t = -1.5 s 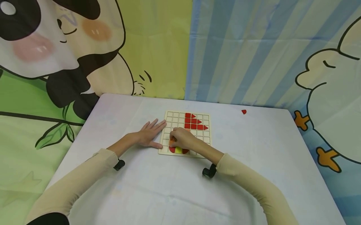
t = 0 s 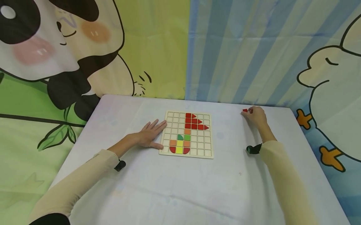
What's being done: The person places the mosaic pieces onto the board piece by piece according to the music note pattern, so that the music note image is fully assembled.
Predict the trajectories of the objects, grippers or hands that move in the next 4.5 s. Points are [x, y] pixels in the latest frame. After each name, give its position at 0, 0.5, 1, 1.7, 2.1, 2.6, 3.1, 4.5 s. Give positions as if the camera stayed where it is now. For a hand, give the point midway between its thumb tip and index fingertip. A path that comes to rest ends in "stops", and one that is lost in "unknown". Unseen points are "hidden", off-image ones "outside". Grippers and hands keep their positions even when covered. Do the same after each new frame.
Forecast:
small red mosaic piece: [245, 111] [246, 110] [220, 114] [201, 131] [193, 129] [190, 128] [186, 130] [174, 135]
right hand: [245, 112] [245, 112] [218, 116] [198, 133] [190, 131] [188, 127] [186, 129] [172, 136]

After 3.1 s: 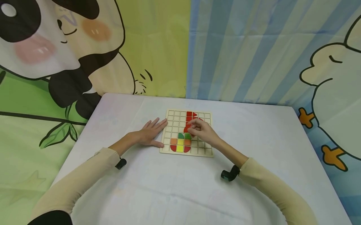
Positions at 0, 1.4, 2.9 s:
small red mosaic piece: [187, 129] [175, 134] hidden
right hand: [187, 128] [172, 134] unknown

